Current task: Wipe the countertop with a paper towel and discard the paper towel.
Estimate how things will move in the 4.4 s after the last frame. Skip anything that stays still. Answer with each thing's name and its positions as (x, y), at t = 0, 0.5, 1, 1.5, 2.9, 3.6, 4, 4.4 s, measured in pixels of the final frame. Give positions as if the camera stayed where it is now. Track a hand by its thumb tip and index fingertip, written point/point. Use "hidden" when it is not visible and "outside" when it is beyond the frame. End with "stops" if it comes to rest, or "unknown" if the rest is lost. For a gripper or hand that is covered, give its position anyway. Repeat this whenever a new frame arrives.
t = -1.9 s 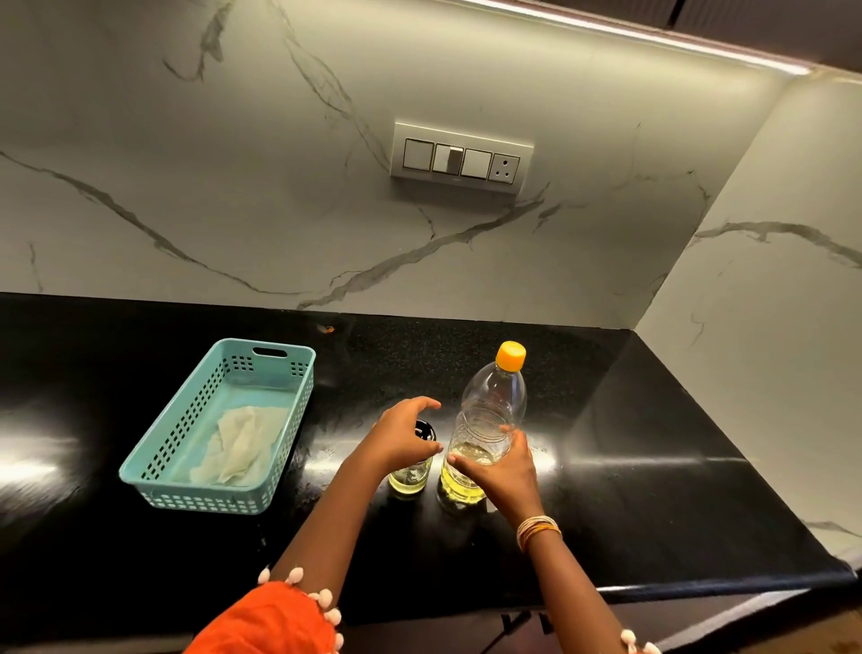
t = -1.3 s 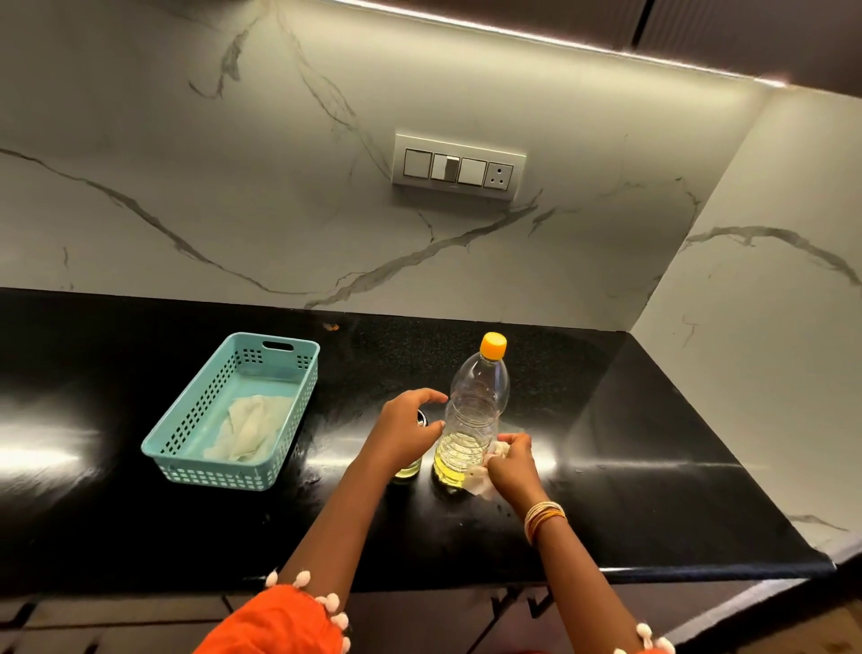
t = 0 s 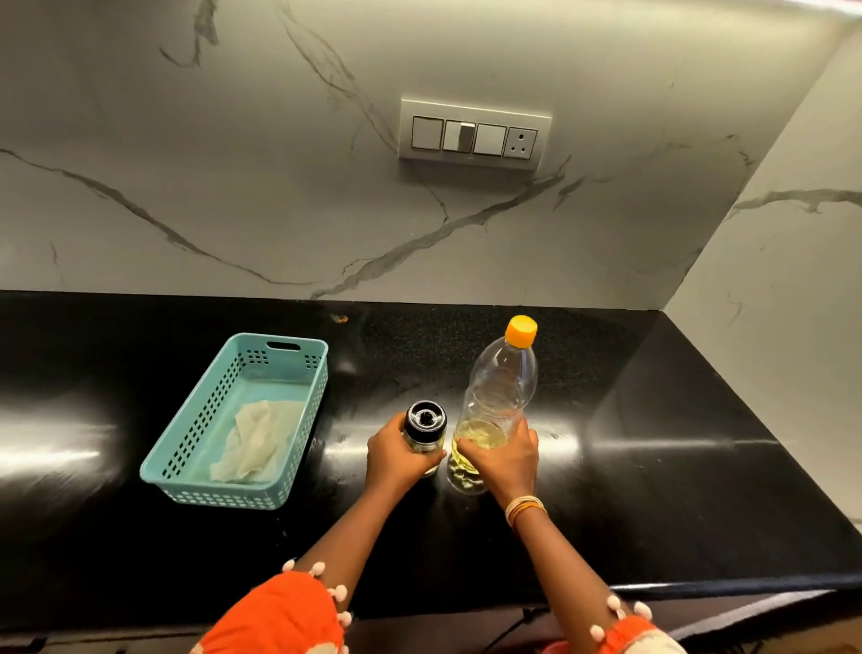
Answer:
tall plastic oil bottle with yellow cap: (494, 401) (473, 312) stops
small glass bottle with black lid: (424, 434) (423, 345) (420, 348) stops
small crumpled white paper towel: hidden hidden hidden (519, 429) (392, 472) (332, 471) (562, 482) (317, 504)
left hand: (448, 453)/(420, 423) (441, 357)/(421, 338) (438, 360)/(418, 340) (407, 429)/(395, 402) (354, 527)/(353, 489) (355, 574)/(330, 530) (353, 575)/(332, 530) outside/(345, 600)
right hand: (457, 441)/(498, 414) (447, 351)/(476, 333) (446, 352)/(472, 331) (519, 427)/(517, 425) (396, 522)/(405, 478) (327, 531)/(327, 491) (508, 512)/(552, 496) (297, 583)/(315, 526)

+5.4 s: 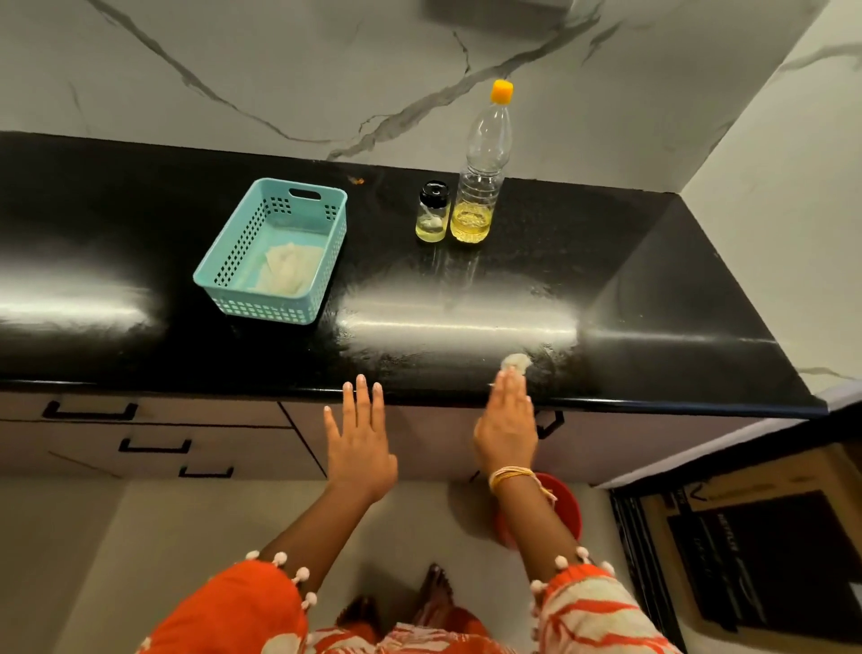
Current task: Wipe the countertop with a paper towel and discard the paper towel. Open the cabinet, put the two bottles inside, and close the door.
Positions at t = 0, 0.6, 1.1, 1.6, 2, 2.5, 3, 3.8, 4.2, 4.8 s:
small crumpled white paper towel: (516, 364) (543, 460) (593, 503) (543, 526) (533, 520) (533, 525) (533, 525) hidden hidden hidden
left hand: (388, 448)/(372, 382) (543, 451)/(542, 448) (586, 498)/(589, 494) (539, 510)/(548, 511) (529, 505)/(531, 501) (600, 507)/(596, 499) (608, 514)/(619, 486) (552, 44)/outside outside outside
right hand: (485, 420)/(503, 377) (555, 467)/(562, 457) (624, 516)/(632, 513) (561, 536)/(560, 530) (552, 533)/(558, 529) (618, 527)/(618, 526) (626, 535)/(634, 511) (629, 52)/outside outside outside

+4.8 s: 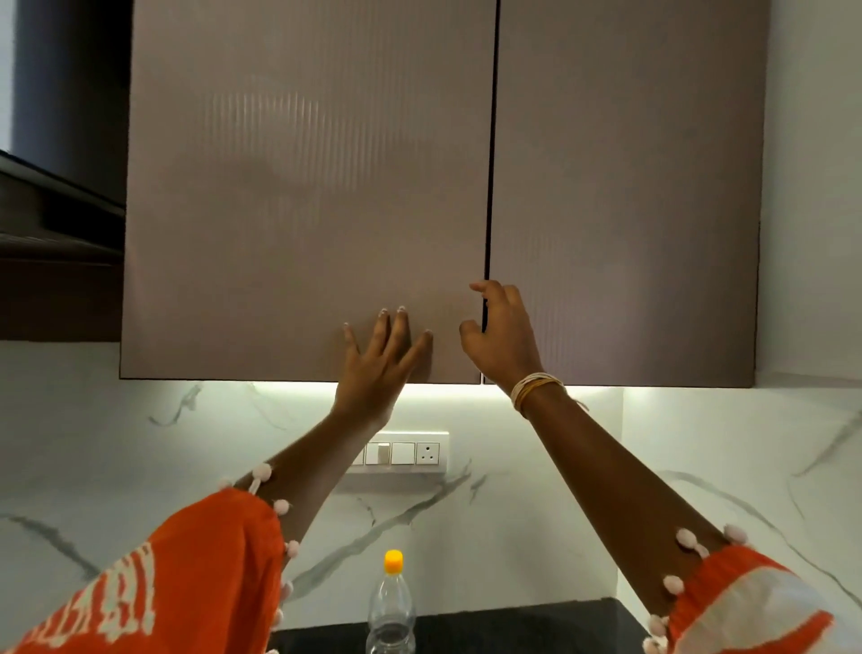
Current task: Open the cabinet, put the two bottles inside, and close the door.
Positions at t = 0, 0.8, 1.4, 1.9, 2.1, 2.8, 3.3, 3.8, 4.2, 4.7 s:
tall plastic oil bottle with yellow cap: (392, 618) (392, 618) (392, 618) (392, 618) (392, 618) (392, 618) (392, 618) (392, 618) (392, 618) (393, 639)
brown ribbed cabinet door: (310, 182) (322, 155) (300, 57) (225, 25) (181, 39) outside stops
left hand: (380, 397)/(418, 328) (369, 394)/(416, 332) (274, 335)/(353, 200) unknown
right hand: (467, 320)/(472, 284) (471, 316)/(493, 305) (360, 340)/(393, 329) unknown

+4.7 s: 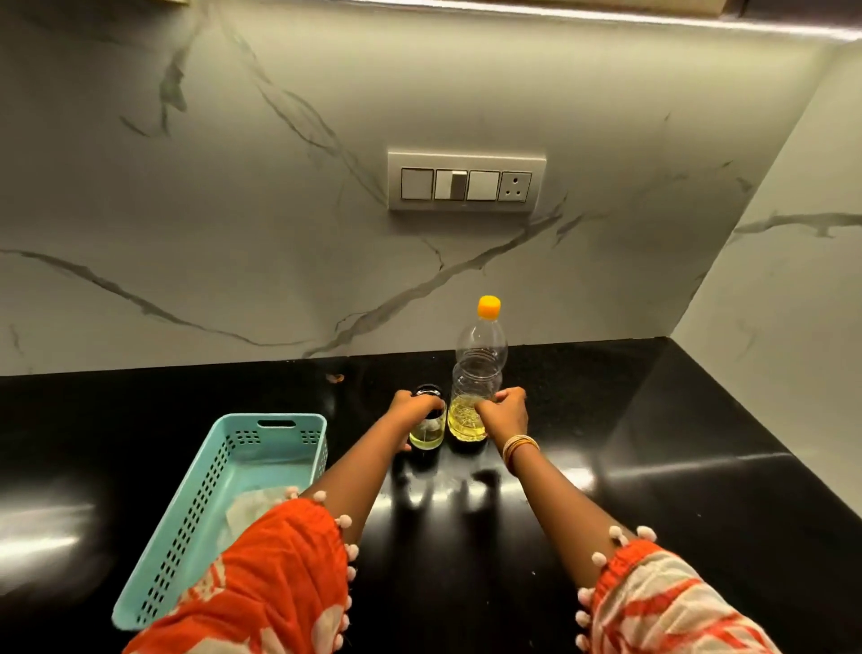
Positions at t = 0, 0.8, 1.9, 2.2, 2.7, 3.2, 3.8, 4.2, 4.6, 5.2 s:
tall plastic oil bottle with yellow cap: (477, 372) (481, 361) outside outside outside outside outside stops
small glass bottle with black lid: (427, 418) (418, 404) outside outside outside outside outside stops
left hand: (445, 405)/(419, 400) (440, 406)/(420, 383) outside outside outside outside outside unknown
right hand: (475, 406)/(494, 399) (449, 399)/(474, 376) outside outside outside outside (566, 18)/outside unknown

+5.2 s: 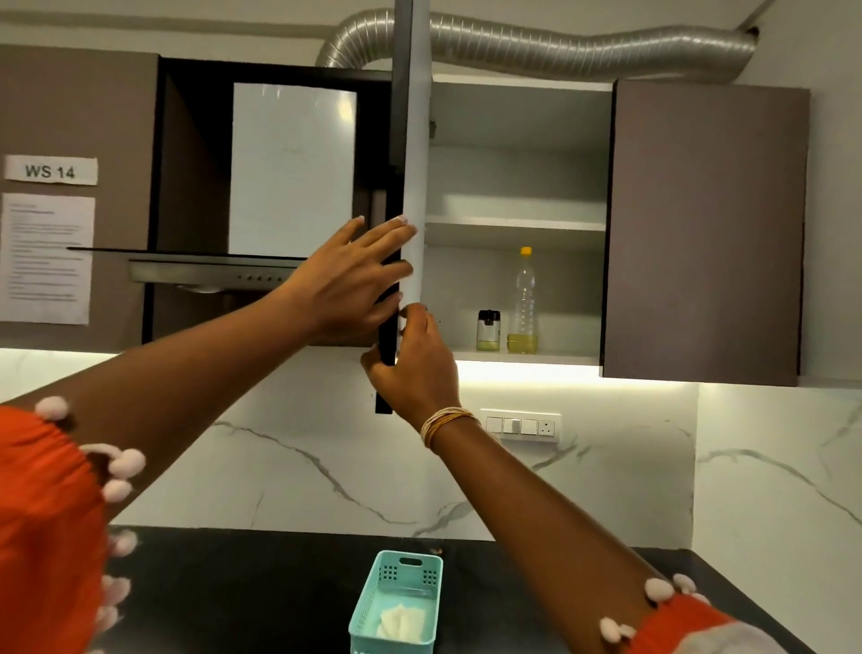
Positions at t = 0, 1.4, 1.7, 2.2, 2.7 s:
brown ribbed cabinet door: (405, 196) (500, 235) (493, 243) (496, 248) (515, 251)
left hand: (407, 294)/(406, 269) (591, 335)/(614, 291) (581, 334)/(599, 296) (551, 348)/(570, 316) (549, 347)/(553, 313)
right hand: (367, 349)/(396, 318) (616, 346)/(620, 338) (603, 342)/(627, 327) (593, 342)/(616, 336) (574, 358)/(589, 333)

